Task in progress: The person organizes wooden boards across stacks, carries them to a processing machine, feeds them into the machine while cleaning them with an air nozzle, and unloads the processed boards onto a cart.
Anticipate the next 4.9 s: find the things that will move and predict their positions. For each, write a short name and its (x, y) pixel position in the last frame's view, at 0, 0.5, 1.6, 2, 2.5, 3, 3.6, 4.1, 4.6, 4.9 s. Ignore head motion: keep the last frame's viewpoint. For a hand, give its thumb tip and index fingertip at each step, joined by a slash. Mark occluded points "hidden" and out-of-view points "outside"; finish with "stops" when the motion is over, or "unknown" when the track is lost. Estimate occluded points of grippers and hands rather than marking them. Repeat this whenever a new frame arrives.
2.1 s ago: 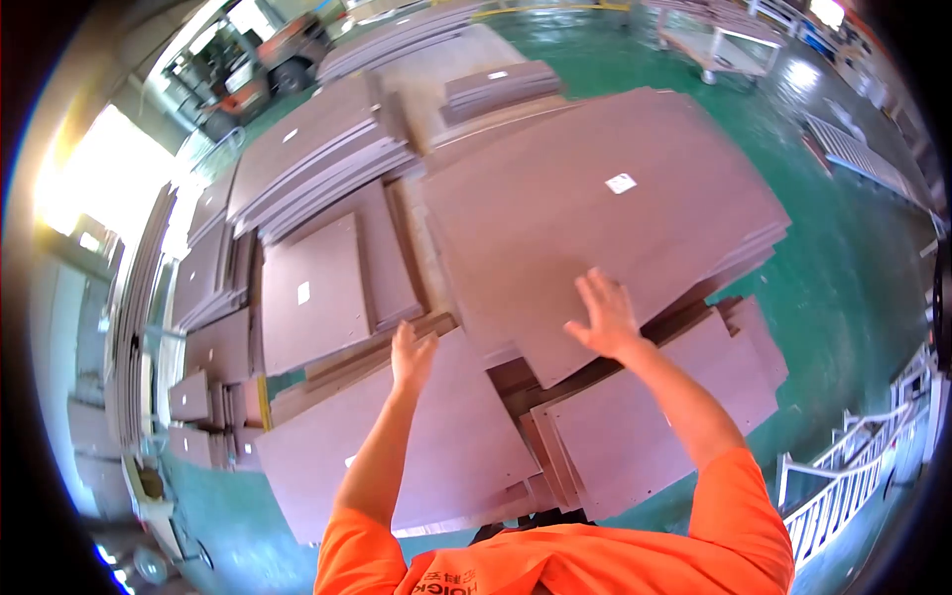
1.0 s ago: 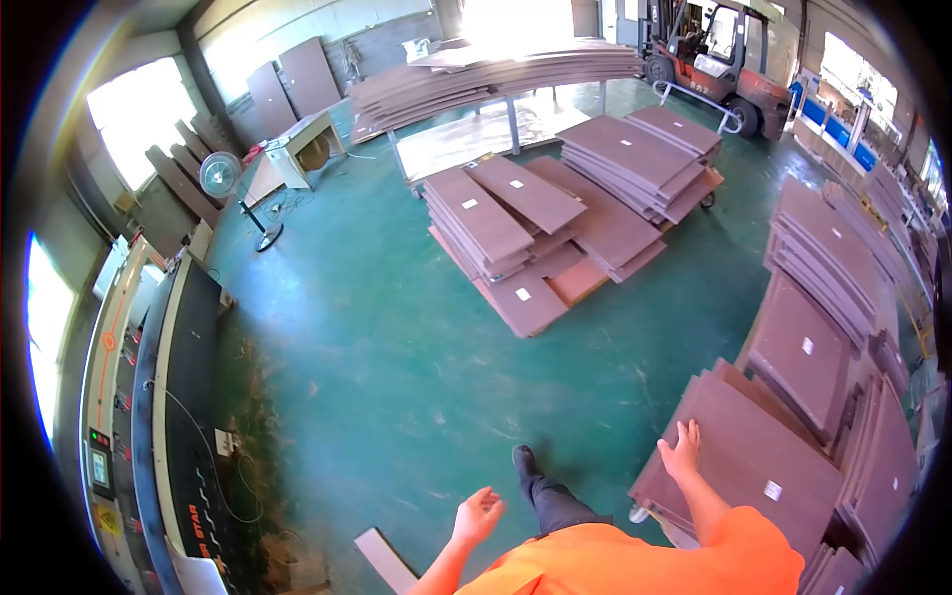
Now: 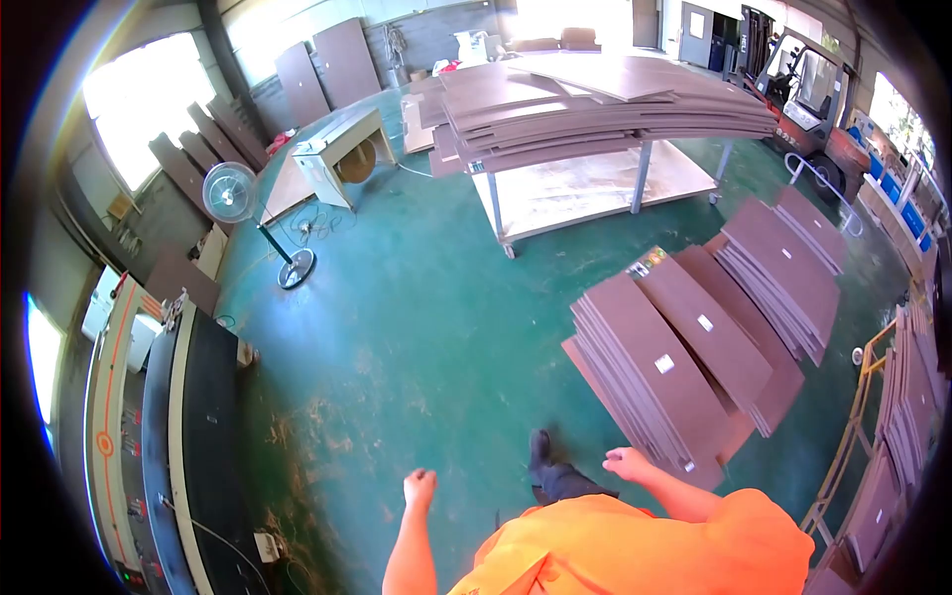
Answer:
large notched brown board with white label: (602, 74) (602, 74) (597, 96) (561, 124) (524, 157) (393, 226) (268, 418) (249, 557) (221, 589) (238, 594)
left hand: (433, 476)/(432, 478) (431, 387)/(428, 394) (558, 128)/(554, 137) (530, 113)/(532, 116) (423, 151)/(423, 155) (325, 277)/(333, 284) (293, 521)/(301, 517) outside outside outside
right hand: (601, 465)/(606, 455) (523, 250)/(527, 246) (600, 100)/(599, 104) (615, 135)/(612, 141) (586, 108)/(581, 115) (460, 135)/(451, 146) (258, 308)/(257, 322) (196, 482)/(202, 490) (175, 531)/(181, 537) (162, 513)/(166, 506)

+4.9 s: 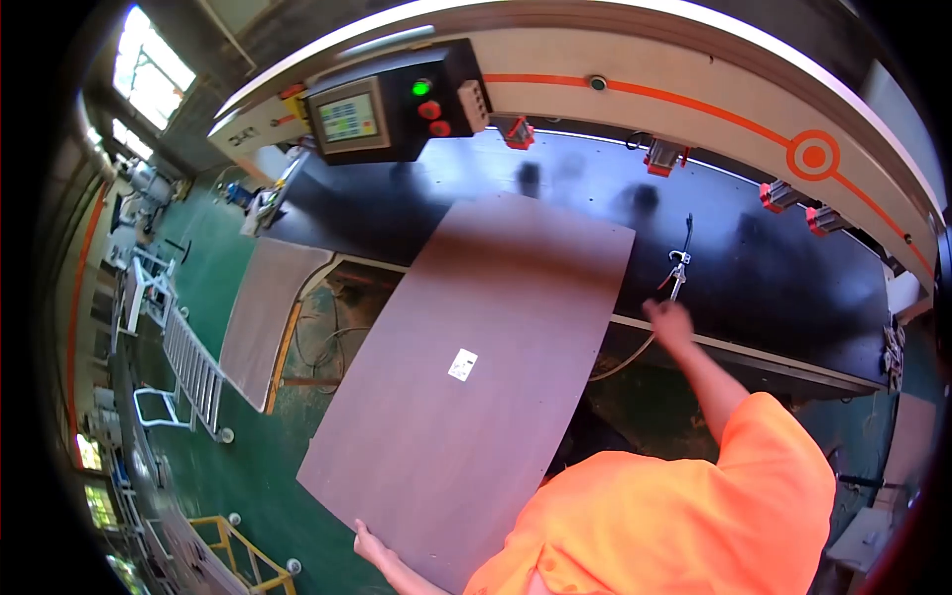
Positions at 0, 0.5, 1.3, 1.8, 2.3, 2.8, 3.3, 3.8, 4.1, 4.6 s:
large notched brown board with white label: (464, 379) (478, 334) (479, 324) (461, 338) (461, 339) (521, 307) (546, 301) (544, 302) (544, 301) (538, 309)
air nozzle gun with hose: (678, 271) (687, 302) (609, 278) (374, 168) (427, 213) (637, 327) (639, 325) (655, 271) (650, 200) (635, 206)
left hand: (355, 519)/(368, 519) (365, 456)/(380, 465) (395, 440)/(399, 444) (400, 440)/(399, 442) (401, 437)/(395, 438) (457, 430)/(450, 429) (488, 425)/(486, 426) stops
right hand: (643, 309)/(656, 320) (679, 312)/(689, 303) (602, 273)/(599, 293) (355, 169)/(374, 183) (414, 221)/(433, 233) (629, 326)/(633, 329) (635, 331)/(641, 312) (648, 274)/(651, 288) (639, 202)/(641, 221) (632, 202)/(632, 222)

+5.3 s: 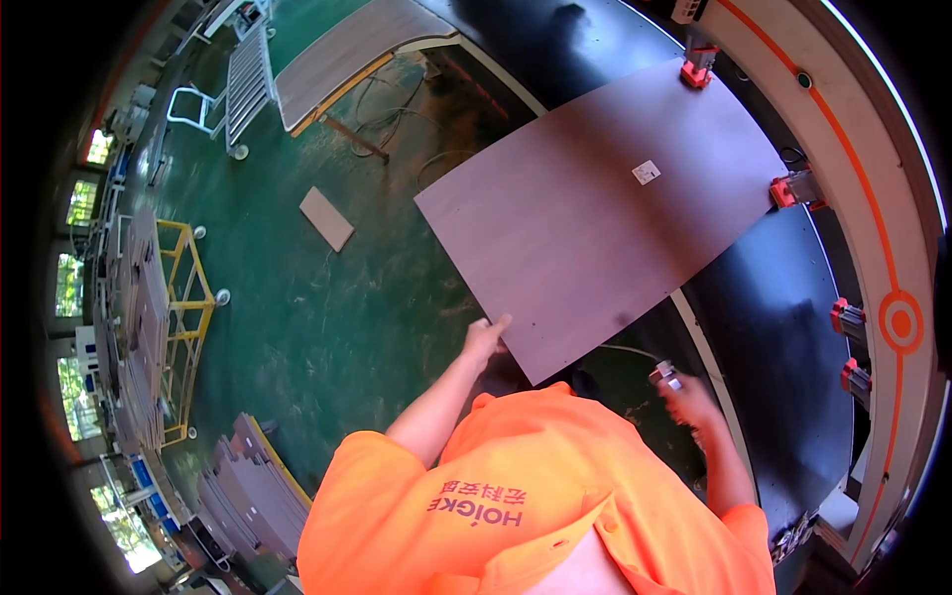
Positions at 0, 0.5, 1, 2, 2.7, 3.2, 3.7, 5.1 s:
large notched brown board with white label: (598, 213) (586, 210) (586, 210) (586, 210) (586, 210) (586, 210) (586, 210) (622, 192)
air nozzle gun with hose: (668, 381) (630, 408) (622, 322) (607, 361) (632, 376) (649, 386) (657, 407) (749, 327)
left hand: (509, 316)/(509, 323) (516, 372)/(511, 369) (405, 409)/(407, 418) unknown
right hand: (667, 383)/(667, 393) (637, 408)/(641, 415) (621, 299)/(619, 318) (602, 349)/(599, 366) unknown

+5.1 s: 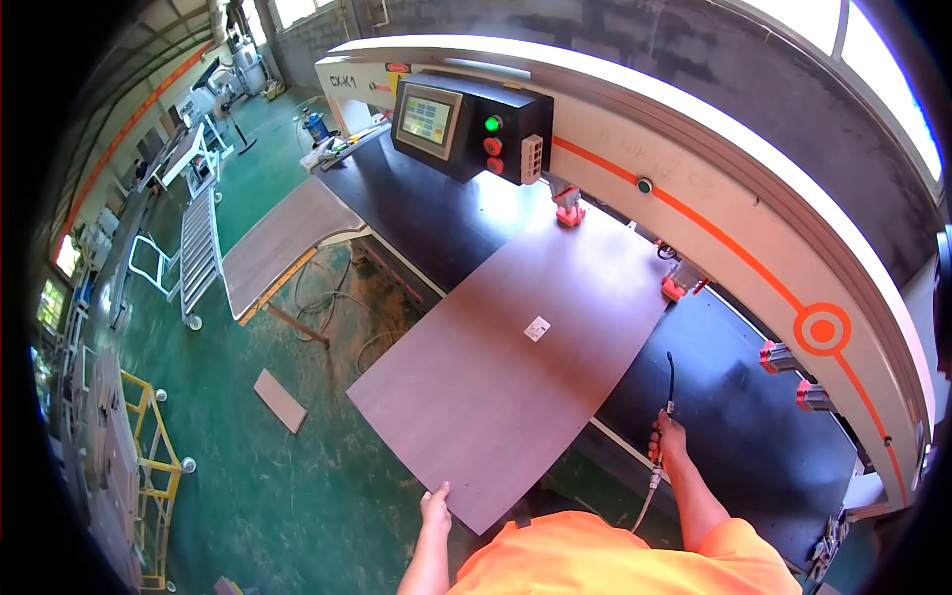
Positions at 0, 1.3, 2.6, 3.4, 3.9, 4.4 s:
large notched brown board with white label: (513, 354) (515, 356) (512, 352) (425, 407) (234, 490) (144, 435)
left hand: (446, 482)/(443, 479) (441, 472)/(433, 472) (430, 462)/(427, 465) (356, 481)/(355, 481) (203, 514)/(213, 523) (141, 504)/(145, 506)
right hand: (664, 411)/(658, 426) (655, 401)/(651, 415) (663, 420)/(663, 434) (555, 441)/(554, 445) (275, 424)/(276, 432) (218, 397)/(217, 403)

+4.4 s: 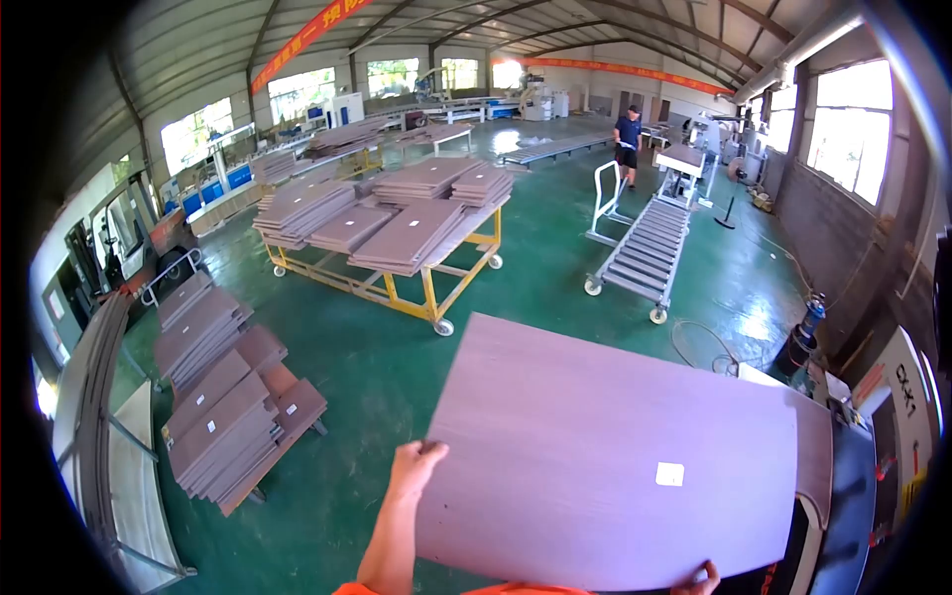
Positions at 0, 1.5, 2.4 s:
large notched brown board with white label: (617, 469) (473, 175) (445, 152)
left hand: (445, 446)/(443, 448) (418, 202)/(417, 208) (418, 166)/(413, 173)
right hand: (700, 550)/(698, 557) (521, 176)/(520, 176) (476, 150)/(474, 152)

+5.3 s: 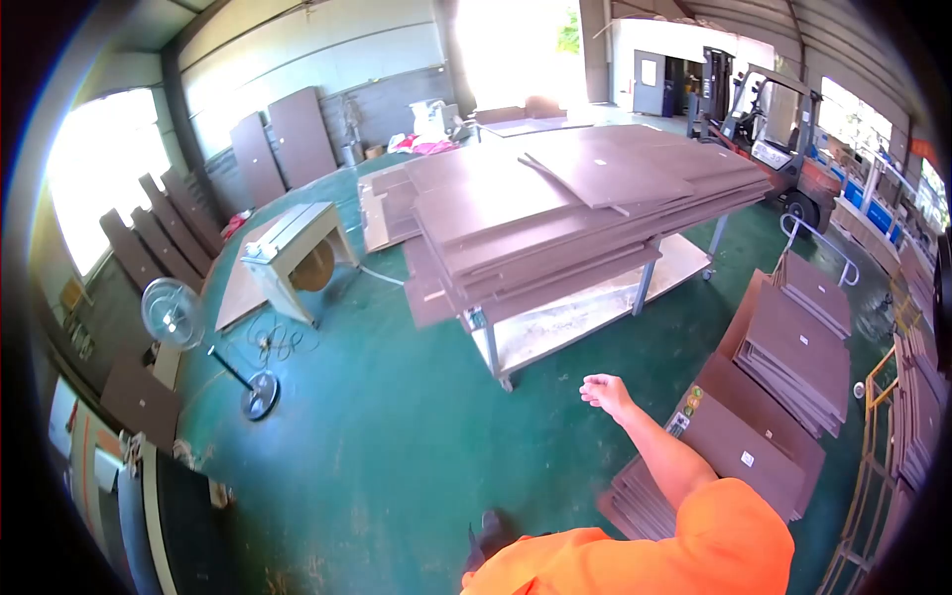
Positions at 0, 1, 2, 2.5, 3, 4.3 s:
rectangular brown board with white label: (610, 170) (575, 113) (294, 251) (140, 544) hidden hidden

